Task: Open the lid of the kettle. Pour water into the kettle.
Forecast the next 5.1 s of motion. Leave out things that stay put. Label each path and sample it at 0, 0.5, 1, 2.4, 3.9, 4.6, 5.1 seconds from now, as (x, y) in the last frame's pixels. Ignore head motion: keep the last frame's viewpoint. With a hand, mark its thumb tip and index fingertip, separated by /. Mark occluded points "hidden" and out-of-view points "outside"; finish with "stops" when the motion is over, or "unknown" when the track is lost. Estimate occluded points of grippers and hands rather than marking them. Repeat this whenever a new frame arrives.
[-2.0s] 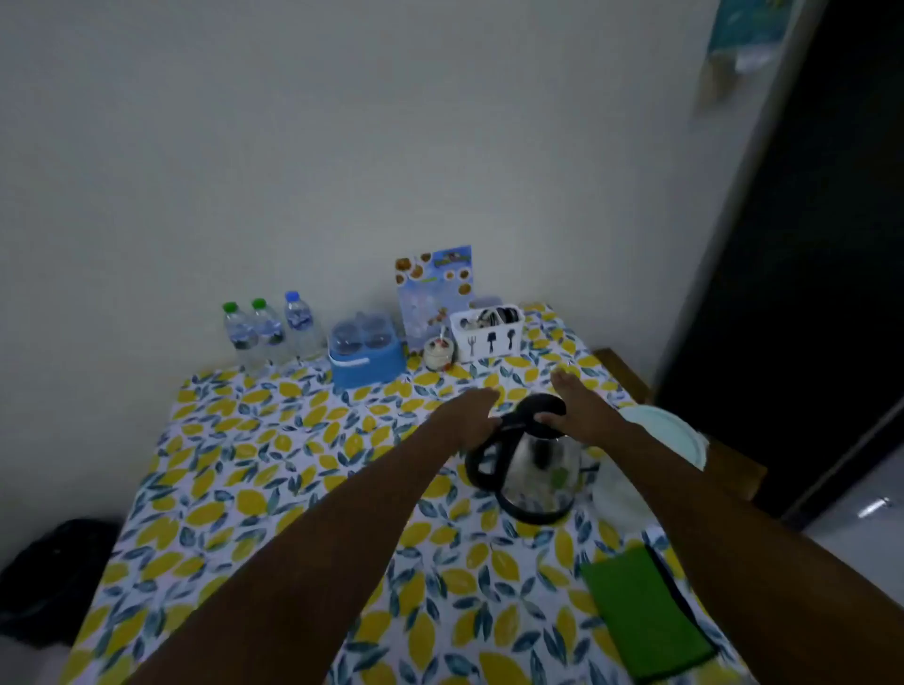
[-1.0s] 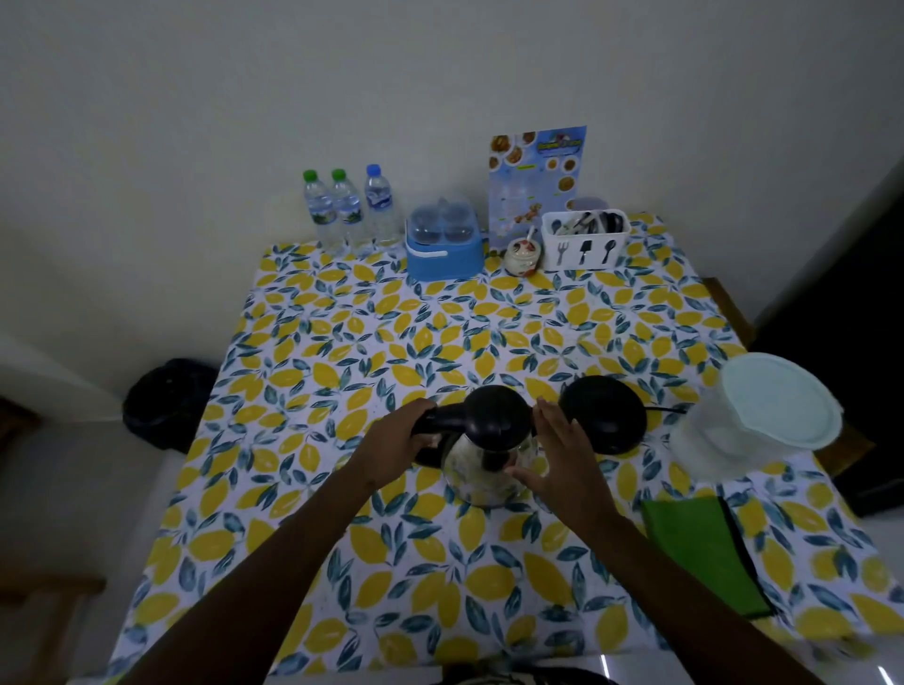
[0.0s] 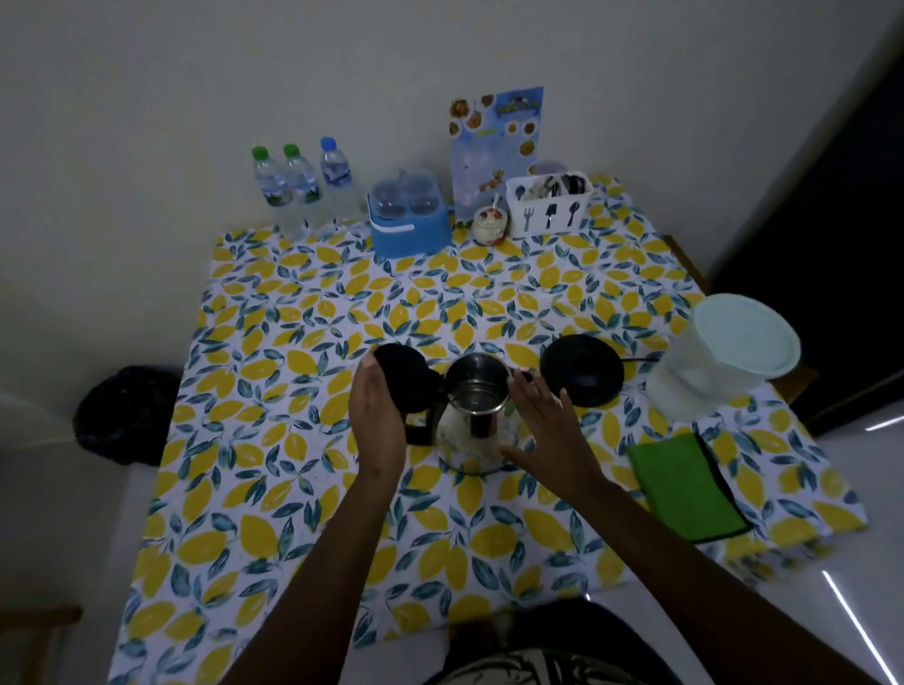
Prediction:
plastic pitcher with pale mint lid: (720, 356) (720, 356) (725, 351) (573, 337) (602, 344) (700, 350) (714, 357)
left hand: (373, 362)/(375, 355) (584, 371)/(581, 339) (777, 393)/(751, 328) (596, 368)/(535, 296) (628, 382)/(632, 302) (723, 389)/(745, 331) (749, 386)/(740, 341)
right hand: (495, 447)/(513, 379) (645, 415)/(670, 370) (784, 326)/(766, 346) (559, 280)/(570, 287) (647, 297)/(659, 320) (752, 329)/(750, 341) (786, 336)/(776, 328)

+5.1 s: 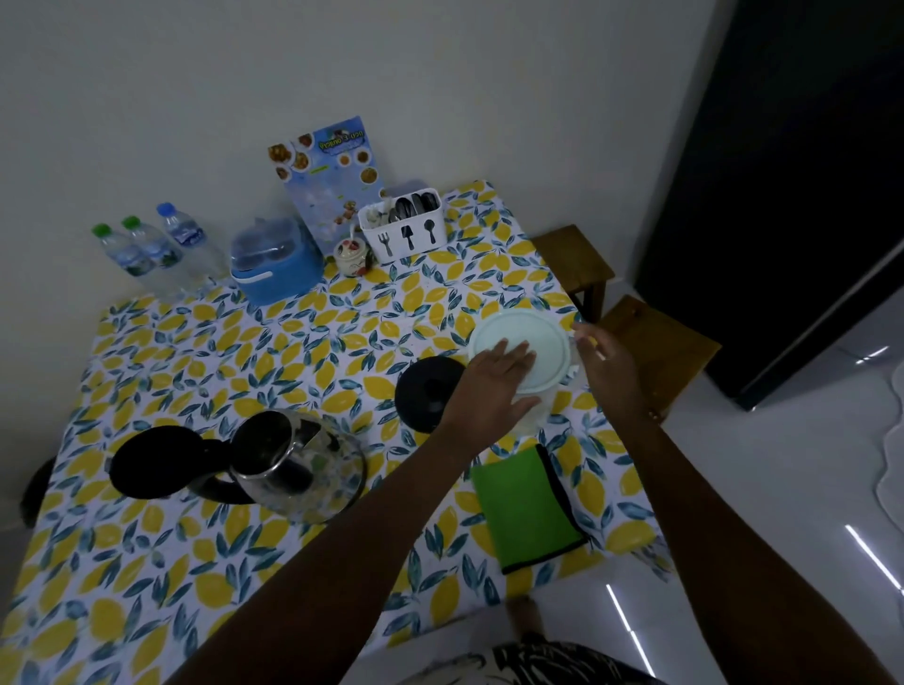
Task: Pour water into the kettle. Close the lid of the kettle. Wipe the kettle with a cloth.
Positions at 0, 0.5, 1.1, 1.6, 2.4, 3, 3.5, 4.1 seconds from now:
steel electric kettle with black lid and handle: (294, 465) (294, 465) (301, 471) (310, 470) (293, 467) (292, 471) (284, 481) (296, 465)
green cloth with black edging: (527, 508) (527, 508) (527, 508) (527, 508) (513, 493) (281, 435) (240, 448) (275, 410)
left hand: (531, 401)/(524, 355) (329, 453)/(326, 421) (231, 466)/(202, 416) (279, 464)/(287, 435) (430, 508)/(434, 481) (218, 480)/(218, 460) (203, 476)/(205, 453) (223, 470)/(223, 450)
right hand: (570, 342)/(569, 332) (377, 479)/(395, 406) (306, 490)/(320, 417) (325, 488)/(336, 424) (507, 498)/(501, 484) (277, 419)/(281, 399) (223, 460)/(238, 433) (289, 395)/(297, 420)

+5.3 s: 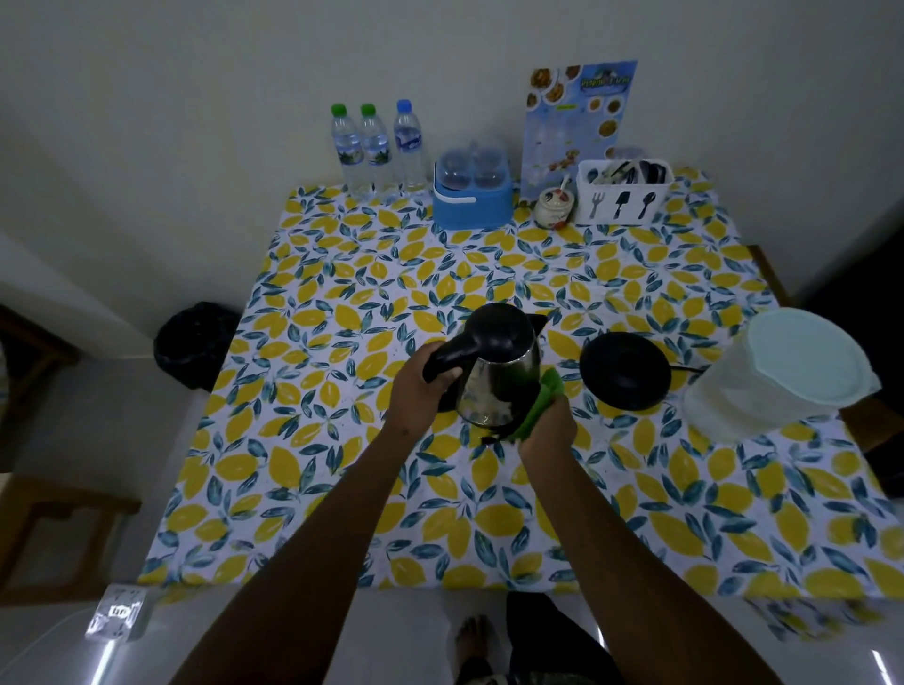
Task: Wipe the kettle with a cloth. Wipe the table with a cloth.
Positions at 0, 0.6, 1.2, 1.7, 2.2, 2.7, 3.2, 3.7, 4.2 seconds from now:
steel electric kettle with black lid and handle: (499, 367) (485, 333) stops
green cloth with black edging: (537, 404) (547, 395) (470, 429) (503, 432) (536, 423) (555, 418) (547, 432) (625, 501) (646, 502)
left hand: (457, 368)/(451, 349) (438, 343)/(429, 328) (404, 458)/(391, 430) (396, 484)/(381, 451) (396, 486)/(382, 452) (399, 488)/(382, 456) (399, 488)/(383, 457) (473, 493)/(466, 456) (547, 474)/(538, 433)
right hand: (546, 392)/(533, 388) (530, 409)/(549, 382) (449, 441)/(450, 411) (472, 446)/(470, 415) (512, 422)/(517, 394) (528, 425)/(529, 399) (526, 439)/(526, 407) (613, 516)/(606, 475) (614, 492)/(620, 456)

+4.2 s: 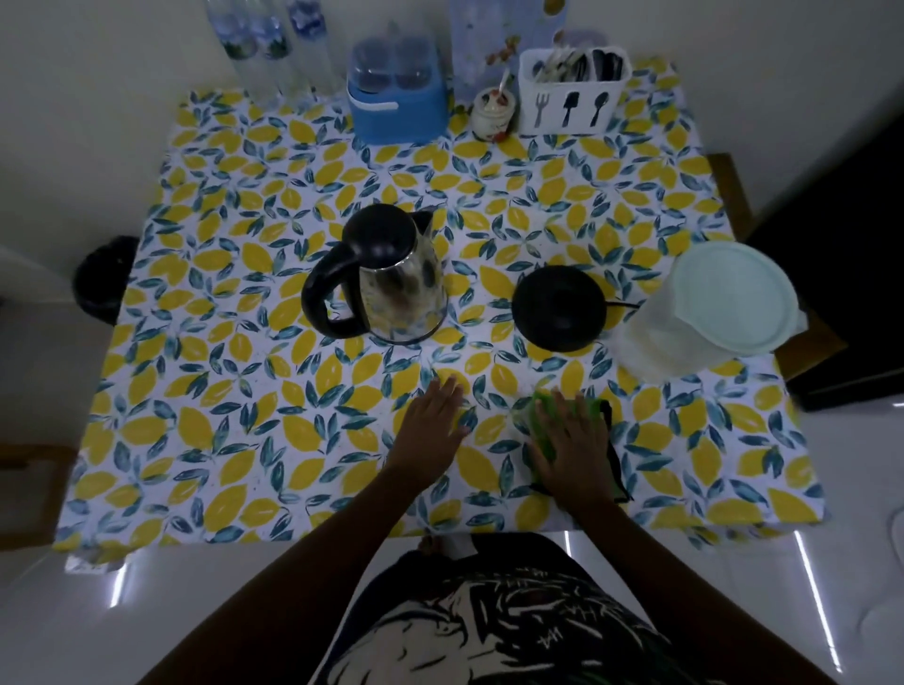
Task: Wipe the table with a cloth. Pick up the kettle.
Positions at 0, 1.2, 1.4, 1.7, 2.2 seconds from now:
steel electric kettle with black lid and handle: (394, 275) (408, 279) (464, 266) (553, 268) (569, 277)
left hand: (465, 425)/(457, 382) (349, 283)/(352, 267) (407, 263)/(410, 242) (505, 248)/(508, 232) (529, 247)/(527, 220)
right hand: (531, 439)/(542, 401) (405, 289)/(412, 218) (464, 271)/(482, 203) (558, 269)/(591, 202) (578, 262)/(609, 208)

